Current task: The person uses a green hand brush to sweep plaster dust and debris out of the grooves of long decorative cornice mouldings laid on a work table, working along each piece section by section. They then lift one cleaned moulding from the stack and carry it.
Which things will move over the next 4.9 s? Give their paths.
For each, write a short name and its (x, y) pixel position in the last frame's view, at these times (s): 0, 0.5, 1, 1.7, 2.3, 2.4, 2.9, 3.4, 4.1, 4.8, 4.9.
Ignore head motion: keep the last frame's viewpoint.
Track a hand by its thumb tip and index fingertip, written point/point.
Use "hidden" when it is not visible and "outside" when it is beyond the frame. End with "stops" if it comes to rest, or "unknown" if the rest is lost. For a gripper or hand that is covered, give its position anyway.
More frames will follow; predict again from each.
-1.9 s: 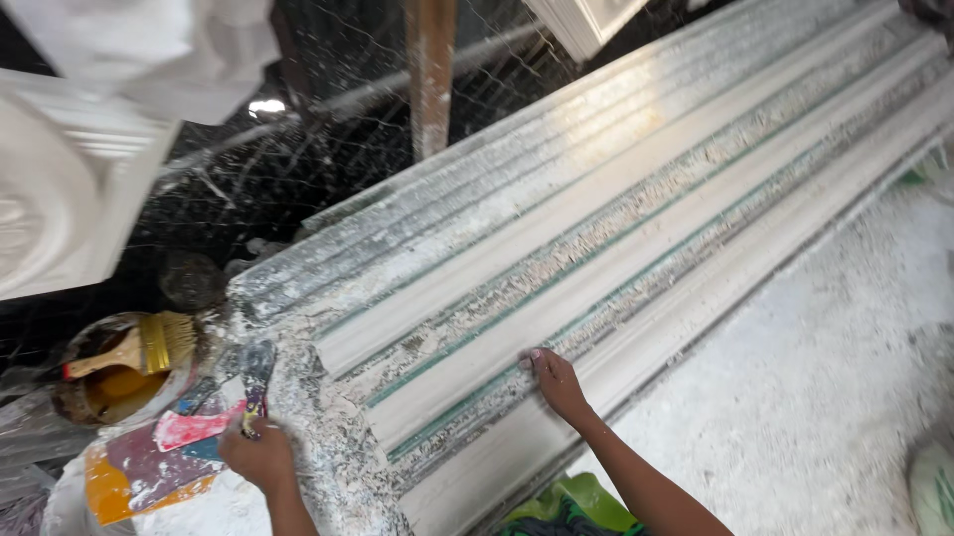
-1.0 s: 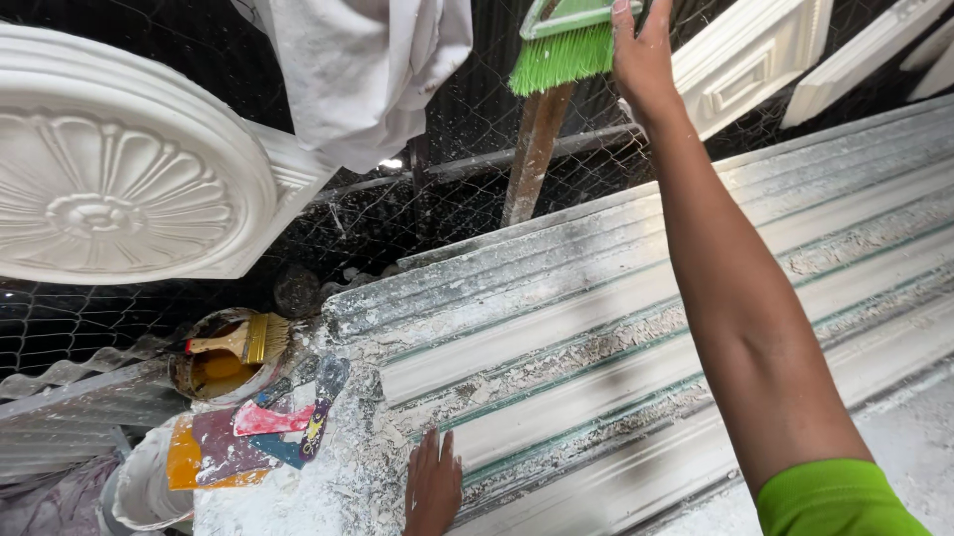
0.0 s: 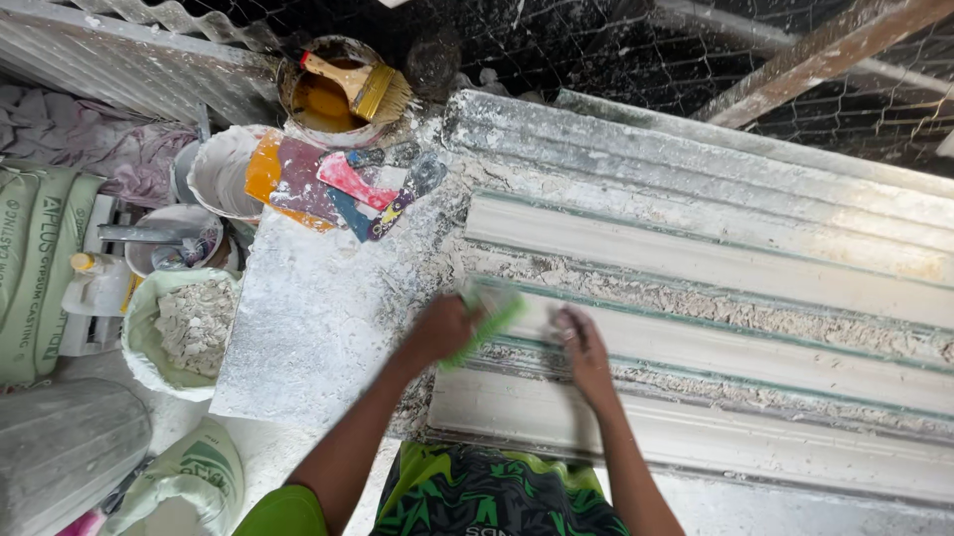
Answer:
green hand brush: (483, 323) (467, 219) (448, 172) (620, 224) (595, 213) (674, 230) (534, 180) (475, 171) (386, 215) (597, 310) (591, 293)
left hand: (485, 303)/(474, 321) (466, 217)/(458, 220) (477, 171)/(471, 177) (644, 220)/(647, 213) (640, 207)/(634, 210) (719, 227)/(713, 224) (578, 181)/(548, 155) (525, 172)/(507, 175) (431, 207)/(412, 210) (582, 277)/(573, 256) (582, 275)/(575, 253)
right hand: (565, 333)/(564, 310) (646, 324)/(650, 312) (655, 316)/(670, 301) (641, 307)/(652, 291) (736, 309)/(751, 290) (743, 307)/(760, 289) (732, 306)/(742, 286) (735, 304)/(747, 284) (736, 300)/(748, 279) (693, 310)/(706, 294) (690, 305)/(702, 291)

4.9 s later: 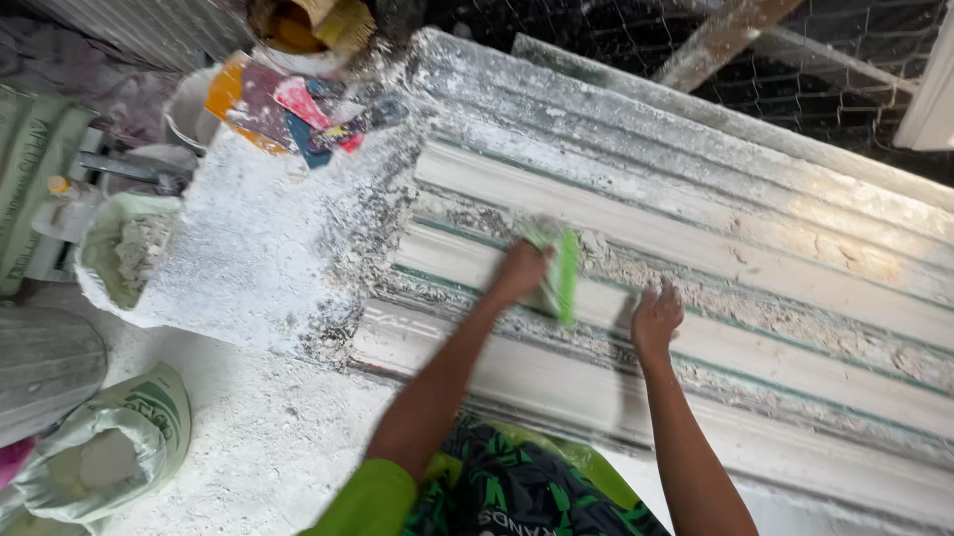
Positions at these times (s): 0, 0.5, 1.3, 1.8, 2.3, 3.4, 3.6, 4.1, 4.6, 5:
green hand brush: (555, 274) (592, 276) (552, 238) (656, 296) (370, 268) (325, 337) (333, 378) (492, 365) (532, 338) (391, 291)
left hand: (542, 249)/(539, 228) (584, 264)/(569, 225) (552, 249)/(528, 209) (640, 283)/(633, 241) (364, 300)/(384, 252) (293, 364)/(319, 340) (296, 397)/(321, 376) (506, 378)/(489, 329) (541, 335)/(519, 300) (441, 286)/(432, 273)
right hand: (650, 293)/(665, 283) (639, 350)/(663, 336) (657, 373)/(674, 361) (659, 375)/(673, 362) (659, 370)/(671, 358) (555, 338)/(559, 319) (544, 354)/(547, 332) (564, 380)/(568, 359) (645, 399)/(649, 378) (721, 443)/(720, 430)

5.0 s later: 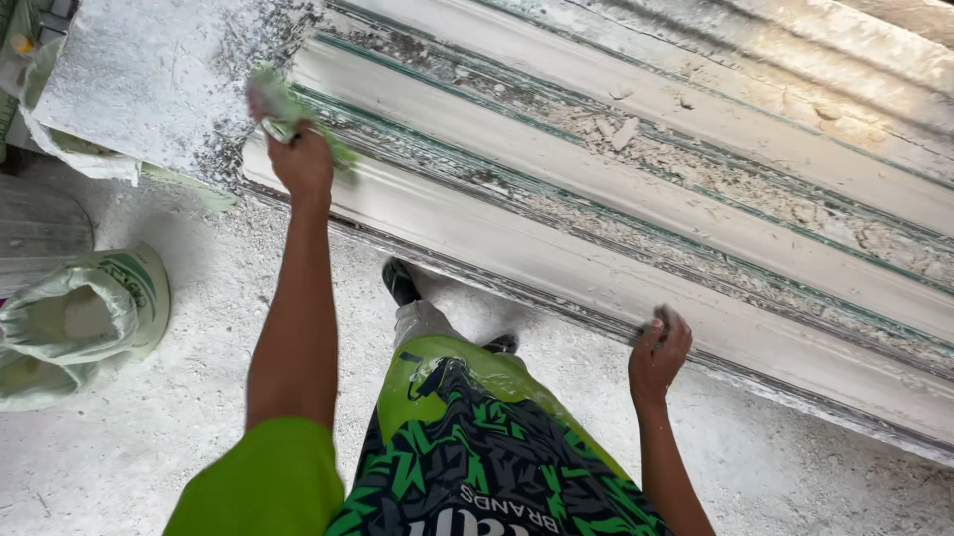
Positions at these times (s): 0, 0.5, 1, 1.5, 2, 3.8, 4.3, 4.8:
green hand brush: (298, 119) (440, 159) (543, 321) (537, 316) (397, 161) (616, 181) (641, 187) (375, 27)
left hand: (353, 120)/(349, 110) (421, 165)/(416, 144) (523, 307)/(527, 302) (539, 335)/(531, 308) (399, 173)/(382, 150) (591, 184)/(591, 146) (628, 190)/(618, 153) (383, 37)/(356, 27)
right hand: (651, 317)/(657, 307) (631, 339)/(620, 347) (611, 339)/(580, 339) (636, 371)/(614, 371) (708, 392)/(692, 396) (698, 277)/(714, 263) (697, 279)/(713, 268) (748, 230)/(764, 220)

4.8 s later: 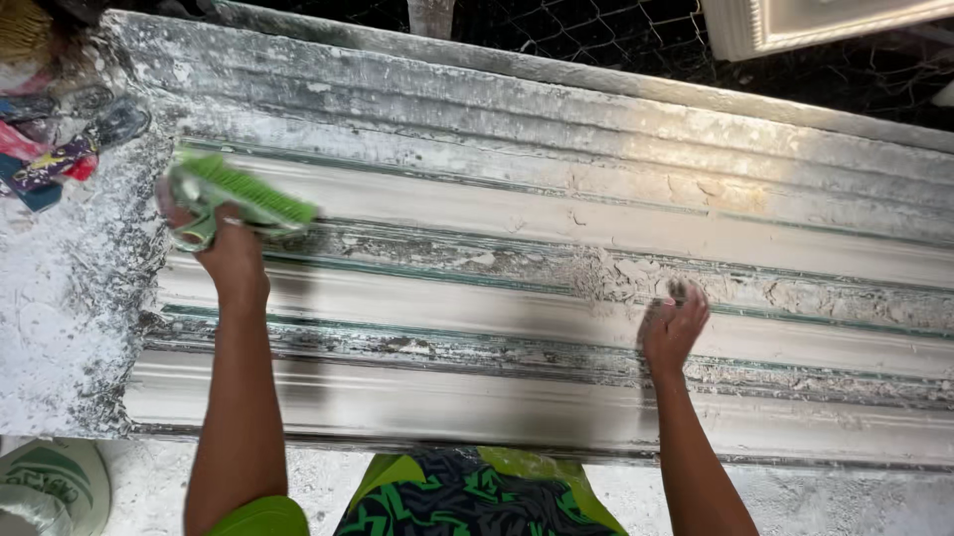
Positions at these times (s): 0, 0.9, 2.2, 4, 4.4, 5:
green hand brush: (241, 197) (451, 200) (646, 195) (481, 262) (564, 241) (586, 271)
left hand: (251, 208)/(221, 199) (445, 171)/(410, 146) (660, 187)/(627, 157) (488, 248)/(471, 224) (541, 256)/(546, 247) (554, 277)/(538, 249)
right hand: (664, 302)/(676, 286) (647, 298)/(660, 284) (780, 244)/(791, 223) (767, 292)/(767, 274) (737, 268)/(736, 248) (762, 297)/(762, 274)

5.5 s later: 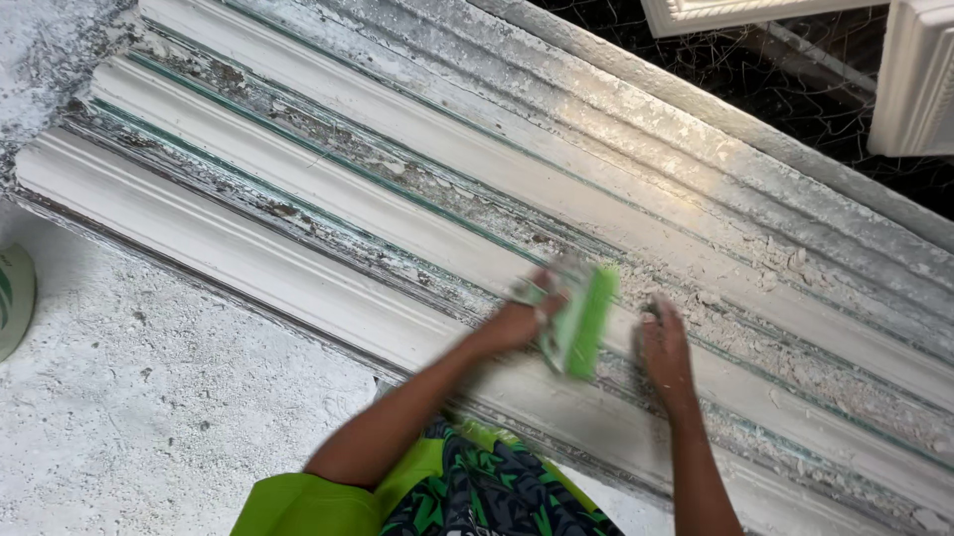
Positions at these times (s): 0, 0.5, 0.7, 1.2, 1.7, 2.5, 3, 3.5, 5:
green hand brush: (577, 317) (567, 374) (459, 279) (562, 399) (364, 274) (541, 435) (454, 403) (518, 361) (454, 299)
left hand: (544, 293)/(543, 259) (535, 343)/(528, 298) (430, 274)/(438, 252) (549, 381)/(555, 342) (372, 272)/(375, 271) (526, 453)/(517, 408) (469, 416)/(441, 370) (491, 387)/(470, 339) (484, 314)/(454, 276)
right hand: (649, 321)/(659, 303) (603, 345)/(621, 333) (608, 396)/(640, 388) (594, 453)/(620, 452) (579, 498)/(573, 483) (638, 497)/(615, 483) (658, 508)/(638, 499) outside (710, 423)/(729, 405)

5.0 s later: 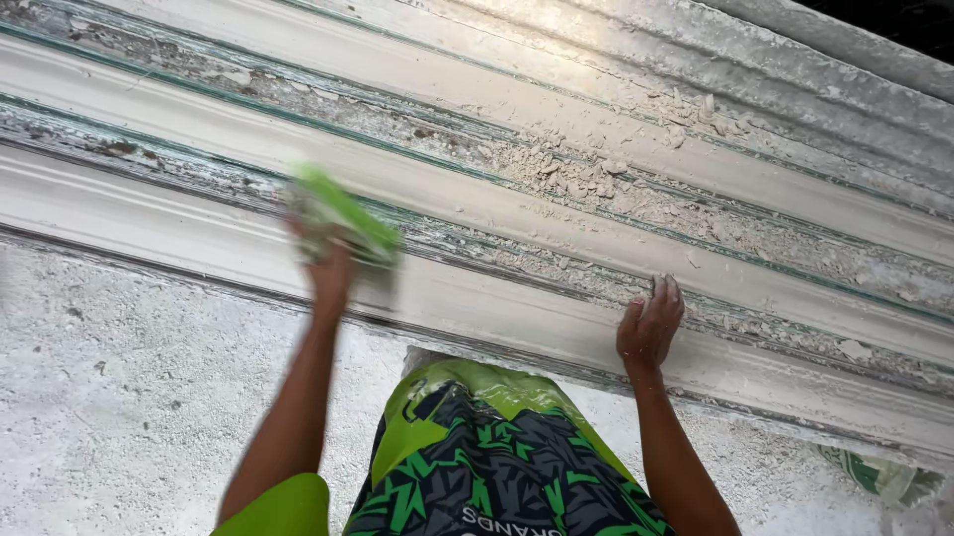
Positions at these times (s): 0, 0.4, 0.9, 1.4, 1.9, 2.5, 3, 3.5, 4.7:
green hand brush: (343, 217) (551, 275) (620, 337) (593, 241) (388, 130) (330, 75) (550, 109) (566, 173) (597, 122)
left hand: (378, 227)/(340, 193) (520, 287)/(529, 267) (586, 322)/(591, 290) (587, 230)/(562, 199) (418, 134)/(374, 112) (338, 86)/(304, 73) (519, 125)/(507, 68) (553, 180)/(532, 143) (604, 88)/(588, 64)
right hand: (642, 300)/(660, 279) (652, 306)/(668, 284) (642, 305)/(664, 285) (640, 302)/(662, 285) (687, 279)/(686, 261) (700, 243)/(717, 225) (705, 241)/(720, 225) (702, 238)/(713, 223) (687, 244)/(707, 232)

